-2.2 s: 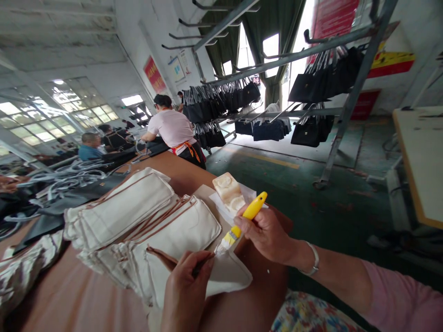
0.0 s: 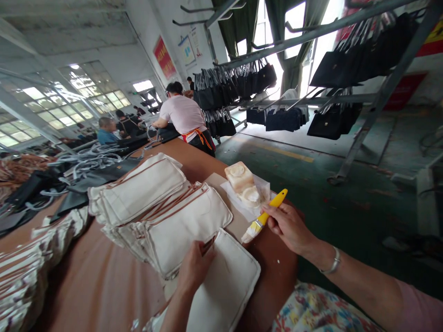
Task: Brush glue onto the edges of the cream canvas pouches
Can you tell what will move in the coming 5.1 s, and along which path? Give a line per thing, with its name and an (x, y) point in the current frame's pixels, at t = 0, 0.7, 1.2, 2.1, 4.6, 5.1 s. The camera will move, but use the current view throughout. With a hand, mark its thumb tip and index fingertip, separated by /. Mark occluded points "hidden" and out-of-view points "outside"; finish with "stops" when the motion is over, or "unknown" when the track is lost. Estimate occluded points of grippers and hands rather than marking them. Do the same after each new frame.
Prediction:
yellow-handled glue brush: (264, 217) (281, 214) (273, 217) (254, 218) (252, 231) (292, 206)
cream canvas pouch: (215, 290) (214, 299) (217, 292) (235, 306) hidden hidden
left hand: (212, 248)/(206, 247) (207, 270)/(203, 276) (218, 242)/(212, 247) (237, 264)/(235, 265) unknown
right hand: (265, 207)/(265, 212) (281, 203)/(280, 209) (276, 204)/(274, 212) (248, 214)/(252, 223) (248, 217)/(252, 227) (292, 195)/(289, 203)

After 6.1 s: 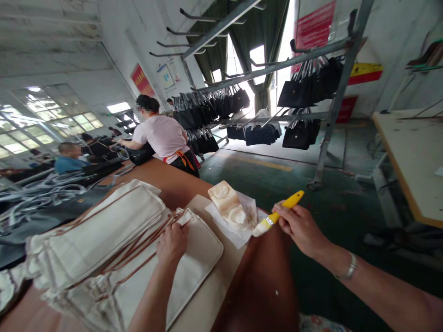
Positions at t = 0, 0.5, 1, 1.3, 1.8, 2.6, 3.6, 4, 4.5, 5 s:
yellow-handled glue brush: (278, 214) (247, 204) (260, 219) (240, 235) (251, 229) (256, 297) (304, 242) (265, 260) (227, 243) (226, 262)
cream canvas pouch: (173, 272) (177, 267) (187, 292) (199, 299) (199, 306) outside outside outside outside outside
left hand: (188, 226)/(183, 231) (186, 236)/(184, 240) (198, 261)/(201, 256) (207, 272)/(210, 261) (216, 298)/(218, 285) outside unknown
right hand: (277, 207)/(274, 212) (243, 207)/(241, 209) (255, 223)/(252, 225) (237, 230)/(238, 234) (246, 226)/(249, 235) (248, 280)/(255, 294) (303, 225)/(303, 235) (262, 244)/(264, 251) (225, 231)/(227, 242) (224, 245)/(230, 255)

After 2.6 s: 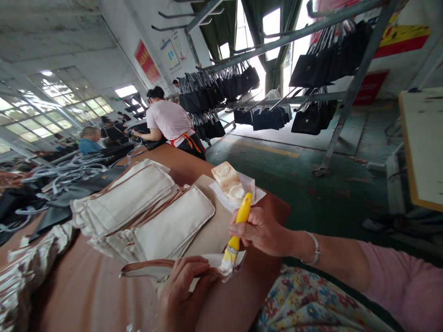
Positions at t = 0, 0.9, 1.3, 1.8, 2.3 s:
yellow-handled glue brush: (237, 235) (279, 200) (250, 218) (220, 204) (218, 216)
cream canvas pouch: (180, 272) (189, 280) (192, 282) (208, 277) (213, 281)
right hand: (231, 223)/(237, 235) (280, 188)/(279, 197) (249, 206)/(250, 213) (219, 195)/(220, 204) (216, 204)/(222, 212)

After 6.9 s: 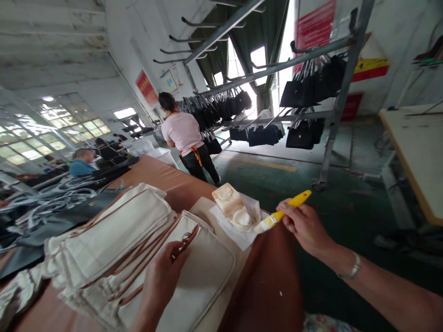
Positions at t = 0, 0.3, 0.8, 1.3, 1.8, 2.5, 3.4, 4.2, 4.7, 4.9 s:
yellow-handled glue brush: (282, 213) (265, 211) (253, 208) (249, 206) (258, 219) (250, 232) (263, 240) (287, 248) (301, 228) (290, 243)
cream canvas pouch: (183, 281) (192, 293) (201, 291) (200, 279) (202, 287) (226, 320) outside outside outside outside
left hand: (187, 249)/(184, 248) (184, 284)/(182, 285) (194, 286)/(191, 294) (202, 247)/(203, 245) (207, 250)/(207, 254) (225, 275)/(227, 259) (241, 314)/(243, 307) (221, 326)/(225, 319) unknown
right hand: (281, 206)/(279, 211) (261, 210)/(260, 214) (250, 208)/(249, 212) (245, 208)/(244, 211) (259, 223)/(255, 223) (248, 230)/(253, 240) (255, 227)/(257, 238) (283, 232)/(282, 244) (300, 215)/(300, 223) (289, 229)/(288, 235)

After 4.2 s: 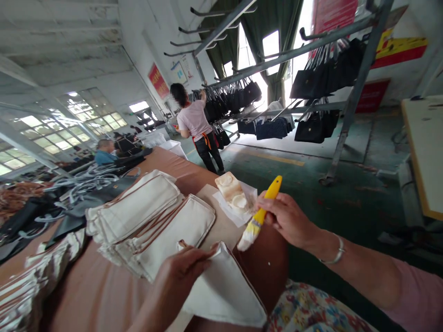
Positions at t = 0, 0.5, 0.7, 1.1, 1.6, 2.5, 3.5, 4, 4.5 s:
yellow-handled glue brush: (260, 214) (279, 204) (271, 217) (245, 210) (228, 211) (242, 219) hidden hidden (237, 233)
cream canvas pouch: (218, 286) (202, 283) (198, 282) (202, 275) (207, 271) (199, 278) outside hidden outside
right hand: (258, 202)/(258, 212) (279, 194)/(279, 201) (271, 206)/(271, 212) (244, 202)/(248, 209) (227, 203)/(233, 212) (233, 217)/(243, 225) unknown

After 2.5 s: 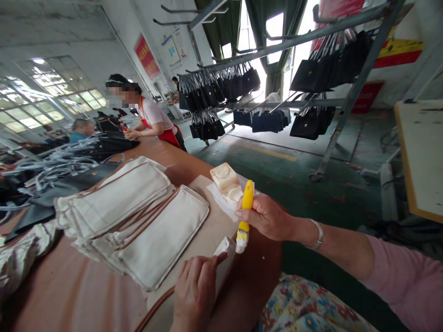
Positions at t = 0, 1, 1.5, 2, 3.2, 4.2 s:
yellow-handled glue brush: (245, 218) hidden hidden (237, 232) (247, 201) (238, 214)
cream canvas pouch: (166, 235) (166, 235) (166, 235) (166, 235) (193, 251) (207, 276)
left hand: (217, 264)/(223, 257) outside unknown

